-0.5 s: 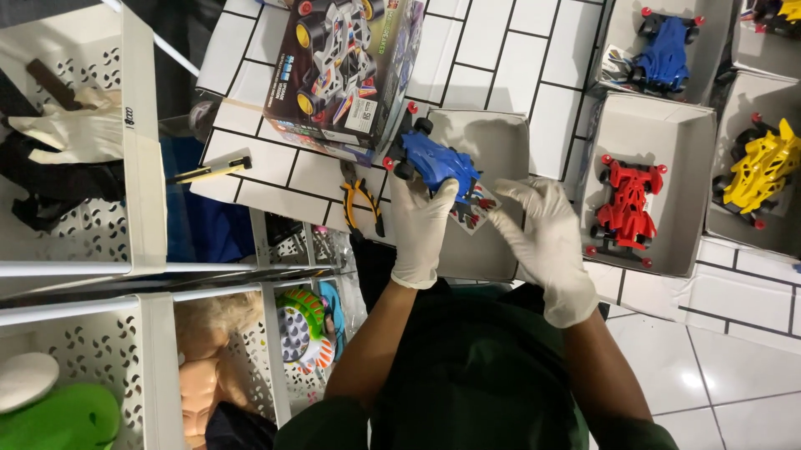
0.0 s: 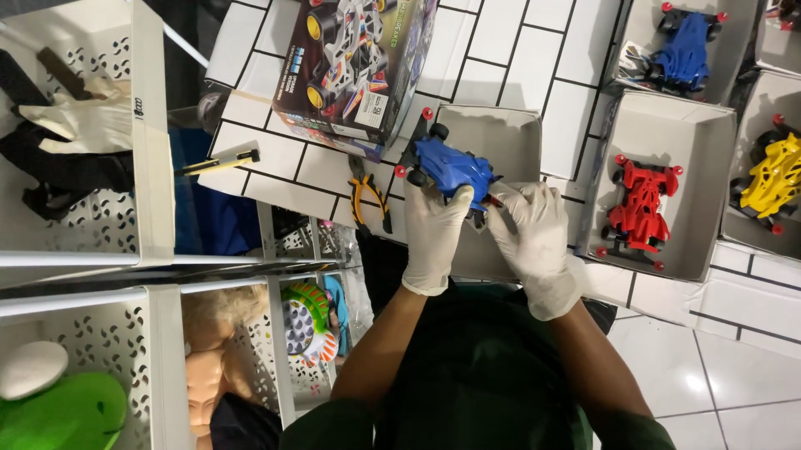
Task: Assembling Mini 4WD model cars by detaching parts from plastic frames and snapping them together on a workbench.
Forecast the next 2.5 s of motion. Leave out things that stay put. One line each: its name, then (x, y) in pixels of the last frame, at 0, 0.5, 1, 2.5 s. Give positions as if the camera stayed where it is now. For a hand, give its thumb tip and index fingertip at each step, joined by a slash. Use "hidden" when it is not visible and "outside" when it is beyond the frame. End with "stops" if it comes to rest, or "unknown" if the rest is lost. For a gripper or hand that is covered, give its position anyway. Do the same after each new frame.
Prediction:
blue Mini 4WD model car: (449, 167) (449, 171) (469, 195) (475, 202)
left hand: (470, 185)/(428, 154) (466, 185)/(427, 156) (469, 225)/(455, 195) (472, 229)/(462, 200)
right hand: (492, 205)/(500, 203) (508, 215)/(512, 213) (503, 137)/(504, 157) (501, 167)/(505, 172)

